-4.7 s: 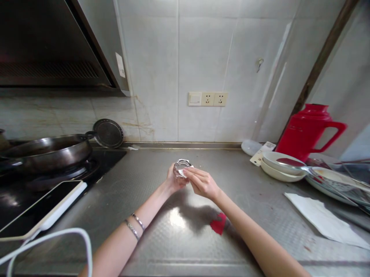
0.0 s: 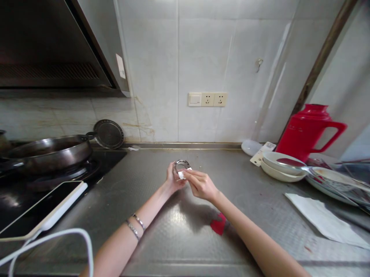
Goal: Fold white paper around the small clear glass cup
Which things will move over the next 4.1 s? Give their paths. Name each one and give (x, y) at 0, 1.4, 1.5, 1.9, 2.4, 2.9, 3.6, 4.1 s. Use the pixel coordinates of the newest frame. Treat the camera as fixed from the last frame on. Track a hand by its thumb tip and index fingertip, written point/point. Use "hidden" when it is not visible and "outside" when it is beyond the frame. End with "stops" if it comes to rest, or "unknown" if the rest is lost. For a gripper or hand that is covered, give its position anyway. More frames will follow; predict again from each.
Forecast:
small clear glass cup: hidden (196, 175) (197, 176) (194, 172) (197, 172) (194, 171) (195, 174) (190, 168)
right hand: (191, 180)/(181, 176) (201, 165)/(196, 164) (200, 166)/(195, 163) (201, 161)/(192, 162) (205, 160)/(196, 162) (202, 160)/(193, 162) (203, 157)/(192, 163) (199, 160)/(192, 160)

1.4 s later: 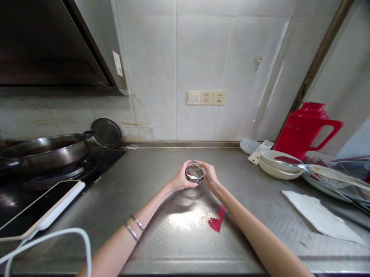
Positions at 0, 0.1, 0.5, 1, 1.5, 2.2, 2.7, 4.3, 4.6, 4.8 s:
small clear glass cup: (194, 173) (195, 174) (192, 171) (196, 171) (192, 170) (194, 172) (189, 167) (191, 167) (189, 167) (194, 166)
left hand: (198, 186)/(193, 161) (199, 187)/(194, 162) (199, 181)/(186, 158) (199, 182)/(191, 161) (201, 179)/(188, 164) (200, 184)/(194, 165) (197, 175)/(186, 161) (199, 176)/(187, 160) (196, 176)/(183, 159) (196, 176)/(188, 159)
right hand: (199, 164)/(194, 162) (198, 164)/(193, 161) (199, 159)/(191, 161) (203, 158)/(194, 161) (200, 159)/(192, 160) (201, 156)/(190, 161) (197, 159)/(190, 159) (201, 156)/(191, 159) (199, 159)/(189, 162) (205, 155)/(193, 159)

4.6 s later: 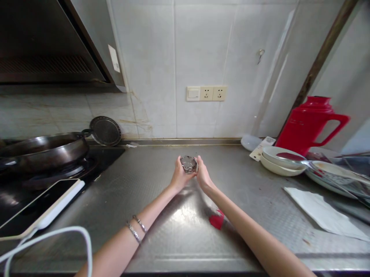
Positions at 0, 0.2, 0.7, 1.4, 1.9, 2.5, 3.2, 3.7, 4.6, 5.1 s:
small clear glass cup: (188, 164) (194, 163) (186, 163) (180, 160) (174, 157) (182, 157) (183, 169) (205, 168) (247, 172) (246, 173)
small folded white paper: hidden hidden (196, 162) (189, 158) (190, 171) (196, 171) stops
left hand: (196, 174)/(183, 156) (196, 174)/(188, 157) (195, 171)/(184, 158) (188, 165)/(177, 155) (181, 160)/(172, 152) (187, 163)/(181, 153) (186, 182)/(185, 162) (206, 181)/(205, 163) (250, 184)/(241, 166) (249, 185)/(239, 168)
right hand: (199, 156)/(189, 159) (205, 152)/(193, 156) (198, 156)/(189, 161) (190, 164)/(187, 160) (195, 169)/(191, 164) (195, 166)/(193, 155) (187, 182)/(182, 165) (208, 180)/(203, 163) (252, 182)/(243, 167) (251, 184)/(242, 169)

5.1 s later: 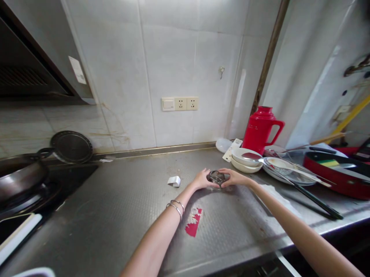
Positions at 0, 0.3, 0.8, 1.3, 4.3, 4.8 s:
left hand: (220, 189)/(213, 173) (220, 189)/(213, 173) (220, 190)/(214, 173) (185, 173)/(190, 166) unknown
right hand: (222, 187)/(216, 174) (222, 187)/(216, 174) (222, 188)/(215, 175) (213, 160)/(207, 155) unknown

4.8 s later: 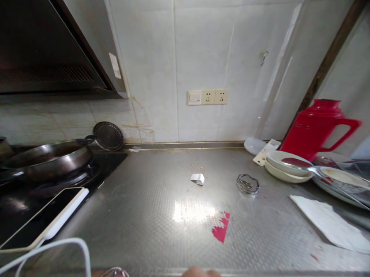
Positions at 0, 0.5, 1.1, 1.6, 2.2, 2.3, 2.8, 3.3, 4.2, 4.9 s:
small clear glass cup: (247, 184) (247, 184) (247, 183) (248, 182) (190, 166) (175, 166) (137, 180) (134, 183) stops

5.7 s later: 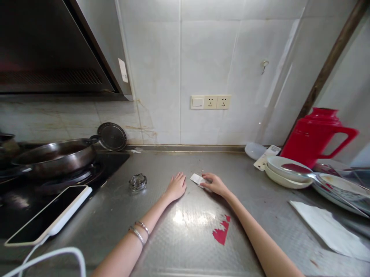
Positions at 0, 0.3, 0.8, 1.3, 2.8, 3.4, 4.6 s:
small clear glass cup: (138, 182) (138, 182) (138, 182) (138, 182) (165, 176) (197, 181) (197, 183)
small folded white paper: (198, 179) (190, 185) (173, 186) (135, 192) (164, 183) (198, 188) (199, 191)
left hand: (185, 183)/(186, 176) (189, 190)/(197, 176) (169, 187)/(169, 189) (128, 193)/(127, 189) (165, 188)/(166, 174) (199, 193)/(197, 178) (196, 197)/(190, 174)
right hand: (202, 184)/(201, 180) (194, 186)/(193, 187) (180, 186)/(181, 187) (145, 189)/(146, 188) (167, 188)/(168, 170) (201, 192)/(199, 176) (206, 192)/(204, 182)

